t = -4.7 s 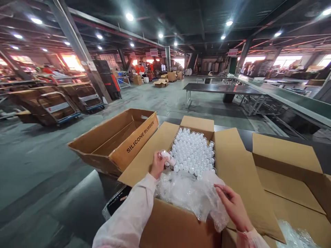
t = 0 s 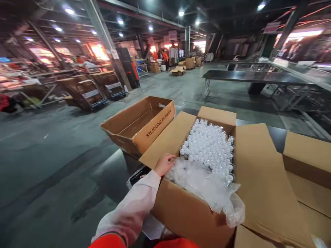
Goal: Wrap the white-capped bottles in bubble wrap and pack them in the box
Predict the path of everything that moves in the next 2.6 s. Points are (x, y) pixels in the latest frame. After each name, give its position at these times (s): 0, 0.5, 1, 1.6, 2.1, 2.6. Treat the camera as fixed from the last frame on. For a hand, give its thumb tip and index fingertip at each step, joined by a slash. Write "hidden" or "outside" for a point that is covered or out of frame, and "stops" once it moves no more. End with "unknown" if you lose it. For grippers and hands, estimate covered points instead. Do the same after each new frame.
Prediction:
bubble wrap piece: (179, 167) (166, 150) (185, 184) (210, 190) (219, 187) (211, 191)
left hand: (173, 163)/(176, 158) (156, 157)/(153, 155) (175, 175)/(176, 165) (190, 163)/(193, 163) (190, 153)/(190, 153) (178, 170)/(181, 163)

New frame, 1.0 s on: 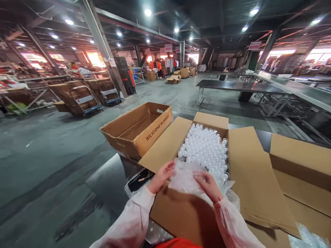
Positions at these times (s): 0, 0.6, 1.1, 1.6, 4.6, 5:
white-capped bottle: hidden hidden hidden (175, 161) (222, 222) (235, 245)
bubble wrap piece: (185, 179) (207, 184) (215, 181) (208, 185) (226, 220) (235, 245)
left hand: (176, 171)/(176, 163) (188, 162)/(190, 162) (187, 154)/(188, 153) (179, 167)/(180, 161) (215, 225)/(214, 218) (233, 239)/(232, 234)
right hand: (193, 175)/(192, 174) (218, 182)/(221, 187) (228, 178)/(228, 178) (214, 188)/(212, 188) (234, 227)/(228, 215) outside/(237, 241)

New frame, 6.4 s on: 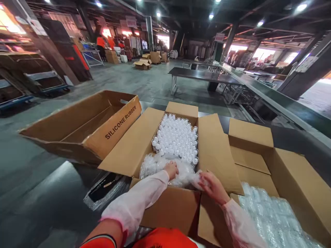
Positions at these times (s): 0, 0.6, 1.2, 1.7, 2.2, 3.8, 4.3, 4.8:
white-capped bottle: hidden hidden hidden hidden (154, 147) (183, 192) (179, 200) (185, 216)
bubble wrap piece: (190, 178) (190, 182) (188, 176) (210, 166) hidden (192, 181) (183, 195) (181, 215)
left hand: (179, 176)/(179, 174) (191, 170)/(187, 170) (183, 159)/(181, 159) (162, 144)/(162, 142) (152, 152)/(148, 149) (187, 189)/(183, 189) (184, 178)/(183, 186) (177, 209)/(187, 182)
right hand: (199, 181)/(200, 182) (206, 170)/(204, 162) (205, 167)/(205, 170) (204, 165)/(204, 173) unknown

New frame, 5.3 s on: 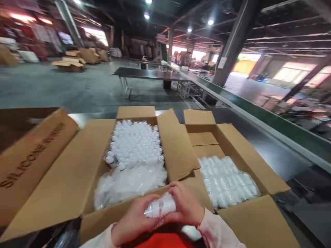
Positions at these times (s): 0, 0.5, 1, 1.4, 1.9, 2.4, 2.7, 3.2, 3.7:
white-capped bottle: (161, 207) (229, 161) hidden hidden hidden hidden hidden hidden hidden
bubble wrap piece: (161, 207) (229, 161) hidden hidden hidden hidden hidden hidden hidden
white-capped bottle: hidden hidden hidden hidden hidden hidden (107, 160) (150, 209) (150, 191)
bubble wrap piece: hidden hidden hidden (147, 171) (146, 180) (169, 163) (169, 182) (169, 190) (154, 183)
left hand: (167, 220)/(168, 203) (154, 181)/(153, 175) (140, 170)/(139, 170) (154, 173)/(155, 175) (135, 167)/(135, 169) (127, 160)/(124, 158) (103, 153)/(105, 150) (153, 212)/(159, 201) (150, 190)/(153, 185)
right hand: (164, 224)/(165, 193) (228, 163)/(230, 161) (223, 158)/(225, 160) (187, 157)/(188, 149) (160, 169)/(161, 170) (159, 163)/(159, 166) (155, 184)/(155, 190) (162, 191)/(158, 191) (159, 199)/(152, 192)

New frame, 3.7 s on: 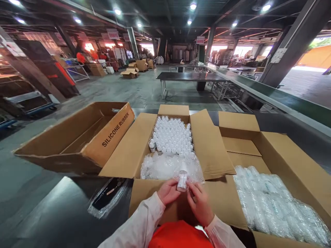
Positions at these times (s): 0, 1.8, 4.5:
white-capped bottle: (182, 181) (191, 186) hidden
right hand: (190, 192)/(184, 182) (194, 195)/(193, 181) (225, 167)/(227, 165)

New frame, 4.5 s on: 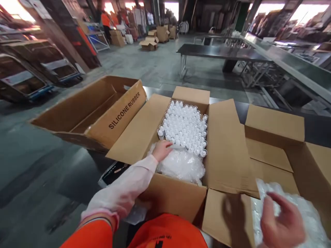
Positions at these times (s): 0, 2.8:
left hand: (172, 150)/(171, 148) (144, 183)/(153, 186)
right hand: (250, 194)/(253, 189) (166, 190)/(157, 182)

